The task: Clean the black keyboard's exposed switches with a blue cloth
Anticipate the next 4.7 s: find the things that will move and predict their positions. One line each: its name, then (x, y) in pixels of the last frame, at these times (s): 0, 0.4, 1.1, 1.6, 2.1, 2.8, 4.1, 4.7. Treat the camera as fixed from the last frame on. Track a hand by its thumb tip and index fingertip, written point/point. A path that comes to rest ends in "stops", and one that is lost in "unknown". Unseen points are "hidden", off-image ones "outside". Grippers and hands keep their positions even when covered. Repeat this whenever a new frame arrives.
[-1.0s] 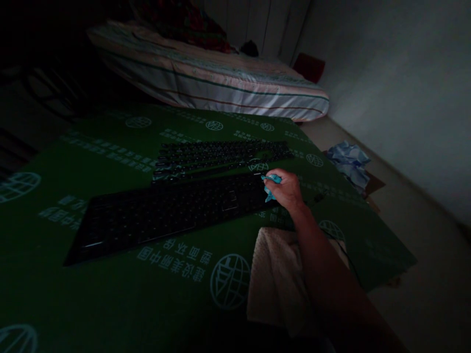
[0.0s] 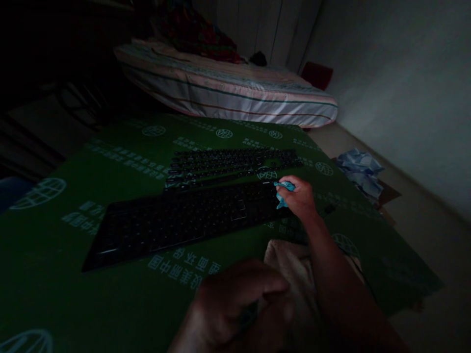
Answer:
small blue cloth: (283, 193) (283, 195) (277, 196) (276, 197) (276, 196) (280, 189) (275, 197) (272, 198)
left hand: (273, 303)/(277, 299) (261, 252)/(266, 245) (252, 250)/(258, 244) stops
right hand: (279, 186)/(278, 185) (279, 188)/(276, 188) (272, 192)/(268, 191) (272, 195)/(268, 194) (271, 194)/(268, 194) (274, 186)/(274, 182) (272, 193)/(270, 194) (269, 193)/(269, 195)

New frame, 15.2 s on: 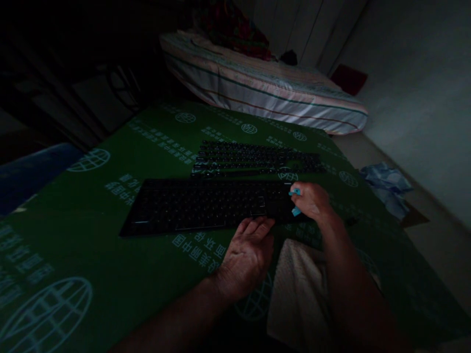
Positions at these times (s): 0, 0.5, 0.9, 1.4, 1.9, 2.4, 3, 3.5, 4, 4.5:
small blue cloth: (295, 200) (302, 200) (305, 200) (304, 199) (309, 199) (306, 200) (309, 197) (308, 199) stops
right hand: (295, 195)/(291, 194) (301, 196)/(295, 194) (305, 195)/(300, 194) (304, 195)/(299, 194) (308, 195)/(304, 193) (305, 196)/(301, 194) (307, 192)/(304, 189) (305, 195)/(302, 192) stops

